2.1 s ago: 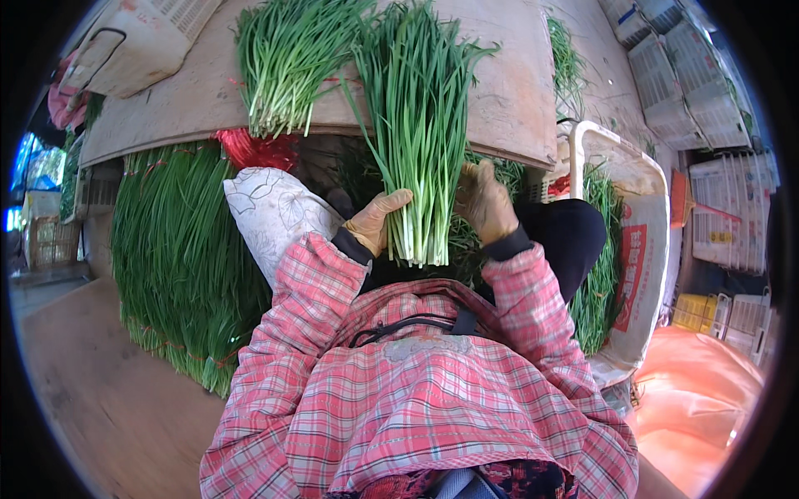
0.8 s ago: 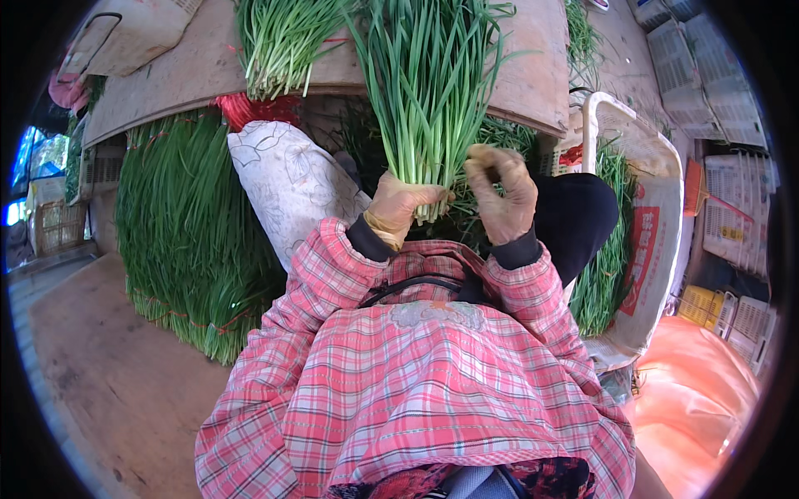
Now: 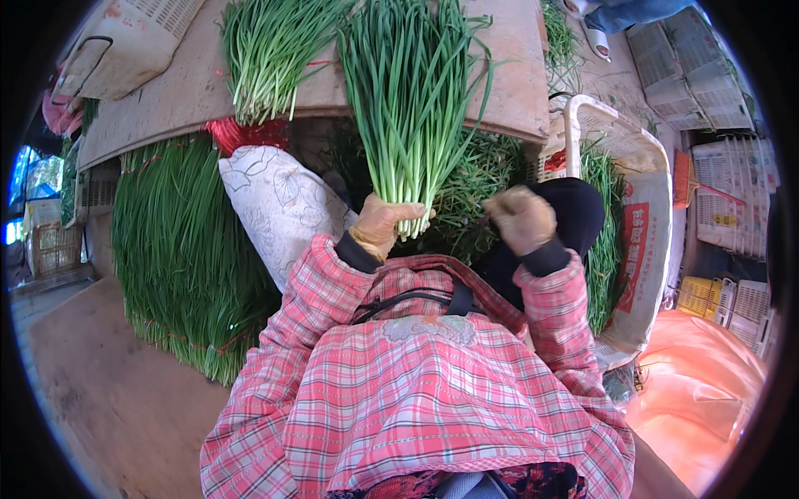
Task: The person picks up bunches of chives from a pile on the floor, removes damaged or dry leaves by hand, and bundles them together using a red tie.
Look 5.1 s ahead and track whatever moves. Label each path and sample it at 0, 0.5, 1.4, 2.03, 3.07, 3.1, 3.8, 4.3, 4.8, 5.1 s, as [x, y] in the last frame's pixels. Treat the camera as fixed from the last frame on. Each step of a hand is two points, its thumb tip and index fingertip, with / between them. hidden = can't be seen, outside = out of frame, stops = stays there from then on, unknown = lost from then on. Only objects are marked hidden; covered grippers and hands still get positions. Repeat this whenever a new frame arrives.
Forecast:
bunch of green chives: [407, 112] [411, 113] [421, 95] [419, 95] [421, 96] [421, 97] [418, 92] [426, 92] [415, 79] [430, 103]
left hand: [420, 210]/[424, 193] [379, 178]/[401, 179] [415, 214]/[403, 186] [411, 219]/[408, 205] [401, 224]/[401, 206] [401, 224]/[401, 206] [401, 221]/[398, 202] [403, 223]/[404, 205] [413, 213]/[396, 187] [409, 213]/[410, 193]
right hand: [488, 197]/[498, 200] [432, 177]/[429, 169] [405, 173]/[411, 158] [401, 197]/[410, 177] [487, 83]/[483, 76] [490, 82]/[486, 76] [475, 44]/[486, 52] [546, 156]/[556, 151] [383, 192]/[398, 160] [406, 192]/[406, 180]

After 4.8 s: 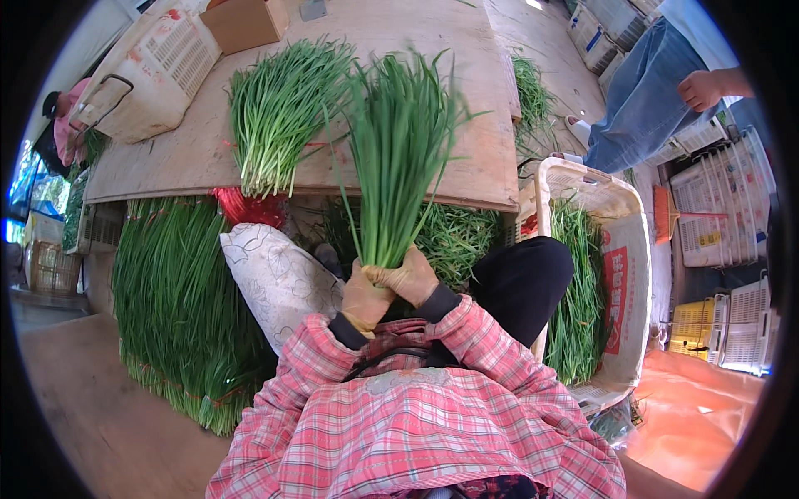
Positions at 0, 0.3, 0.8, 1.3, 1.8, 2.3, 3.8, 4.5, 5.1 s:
bunch of green chives: [397, 162] [410, 184] [411, 188] [410, 197] [409, 187] [412, 182] [410, 192] [412, 196] [289, 42]
left hand: [399, 283]/[383, 260] [394, 284]/[395, 265] [399, 299]/[396, 281] [397, 302]/[395, 286] [392, 303]/[390, 287] [394, 298]/[388, 284] [401, 299]/[396, 278] [404, 303]/[400, 285] [284, 129]/[258, 96]
right hand: [370, 266]/[383, 236] [391, 265]/[392, 254] [392, 267]/[393, 258] [462, 213]/[459, 209] [466, 152]/[467, 133] [474, 141]/[478, 143] [420, 116]/[442, 117] [474, 268]/[474, 248] [280, 72]/[304, 85]

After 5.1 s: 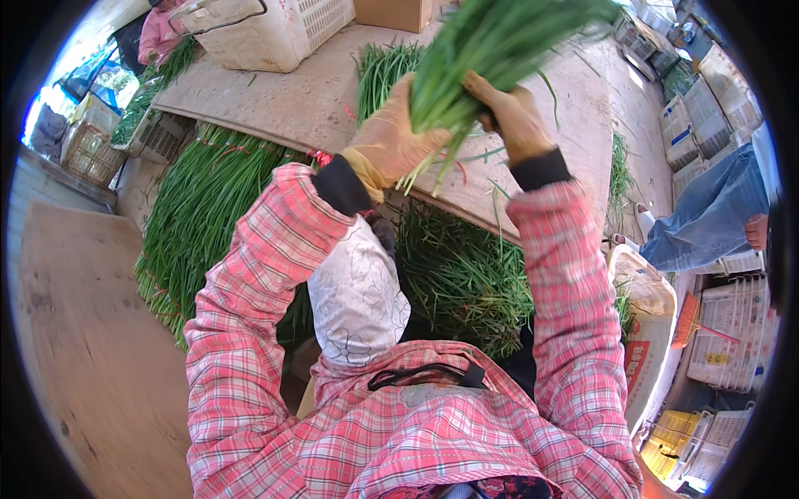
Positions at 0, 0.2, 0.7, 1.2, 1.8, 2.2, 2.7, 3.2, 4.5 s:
bunch of green chives: [481, 56] [414, 93] [418, 98] [419, 106] [419, 96] [416, 93] [406, 101] [406, 101] [434, 93]
red tie: [459, 168] [459, 168] [459, 168] [459, 168] [417, 137] [413, 132] [387, 121] [397, 120] [413, 130]
left hand: [452, 139]/[426, 90] [397, 137]/[376, 123] [404, 138]/[367, 114] [407, 153]/[364, 114] [404, 155]/[362, 115] [407, 159]/[364, 117] [360, 118]/[352, 120] [349, 116]/[352, 121] [393, 108]/[393, 115]
right hand: [463, 81]/[474, 102] [405, 113]/[418, 123] [410, 127]/[418, 127] [458, 177]/[467, 174] [425, 143]/[419, 143] [417, 128]/[415, 128] [395, 125]/[393, 125] [397, 125]/[394, 126] [412, 133]/[409, 139]

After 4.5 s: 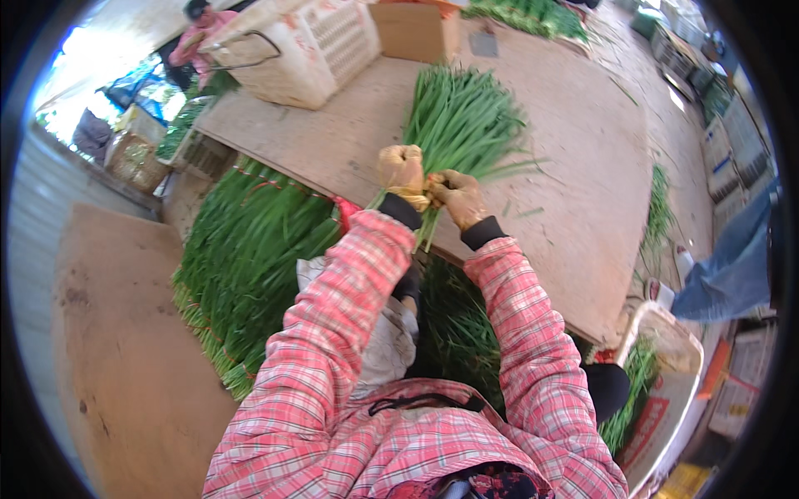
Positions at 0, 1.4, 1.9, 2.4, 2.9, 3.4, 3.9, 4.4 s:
bunch of green chives: [456, 137] [465, 152] [476, 149] [472, 152] [466, 157] [462, 155] stops
left hand: [416, 152]/[417, 158] [435, 195]/[424, 174] [421, 182]/[415, 182] [417, 183]/[422, 183] [420, 182]/[416, 172] [422, 180]/[413, 170] [423, 181]/[414, 169] [423, 181]/[425, 169]
right hand: [430, 181]/[429, 187] [414, 167]/[415, 169] [426, 176]/[424, 173] [428, 177]/[428, 175] [421, 182]/[425, 171] [424, 182]/[433, 178] [423, 183]/[428, 178] [426, 183]/[427, 174]

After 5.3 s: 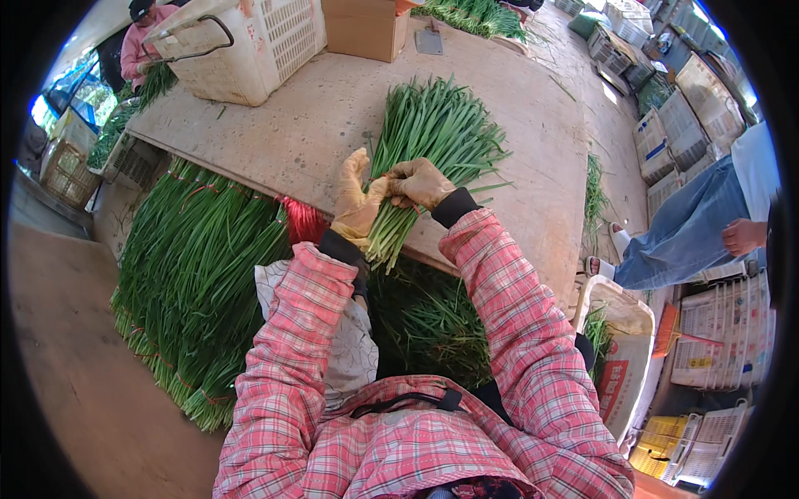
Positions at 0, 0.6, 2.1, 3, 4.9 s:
bunch of green chives: [427, 147] [446, 168] [590, 151] [495, 195] [495, 191]
red tie: [388, 178] [428, 197] [434, 208] [447, 214] [431, 225]
left hand: [387, 187]/[368, 159] [430, 224]/[391, 170] [492, 204]/[499, 136] [434, 244]/[429, 182] [435, 226]/[428, 174]
right hand: [382, 185]/[381, 185] [453, 210]/[448, 214] [474, 210]/[482, 186] [455, 226]/[458, 224] [444, 232]/[436, 242]

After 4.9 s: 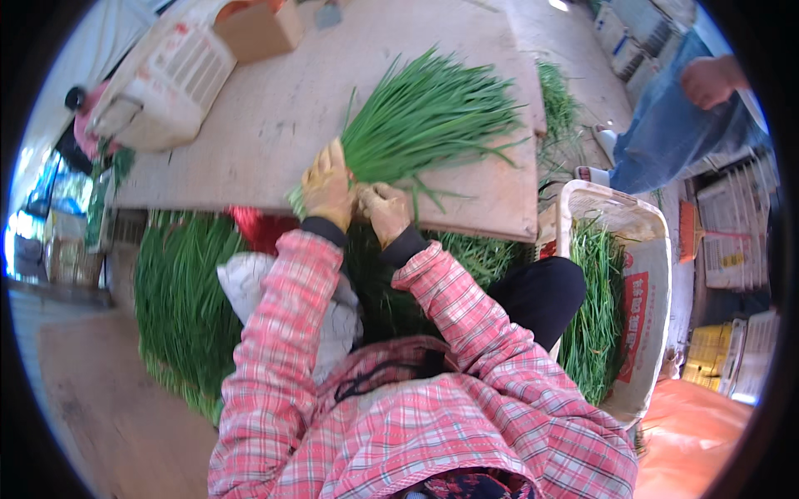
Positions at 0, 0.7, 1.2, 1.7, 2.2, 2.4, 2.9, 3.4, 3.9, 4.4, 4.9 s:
bunch of green chives: [412, 125] [403, 133] [398, 140] [397, 139] [400, 139] [413, 126] [403, 125] [375, 153] [389, 151] [376, 177] [376, 177]
red tie: [353, 182] [368, 165] [351, 173] [351, 173] [351, 173] [365, 190] [341, 177] [296, 203] [336, 194] [279, 190] [274, 189]
left hand: [363, 181]/[335, 136] [294, 212]/[252, 148] [308, 192]/[301, 164] [312, 196]/[309, 176] [363, 204]/[339, 147] [363, 188]/[345, 138] [334, 166]/[321, 133] [302, 197]/[289, 142] [343, 194]/[322, 135] [333, 200]/[352, 178] [326, 209]/[355, 172]
right hand: [367, 184]/[363, 197] [423, 176]/[419, 183] [377, 194]/[381, 189] [330, 220]/[336, 217] [382, 220]/[386, 218] [377, 202]/[376, 207] [337, 190]/[347, 193] [369, 206]/[389, 195] [467, 194]/[464, 194] [500, 177]/[504, 172] [416, 241]/[422, 220]

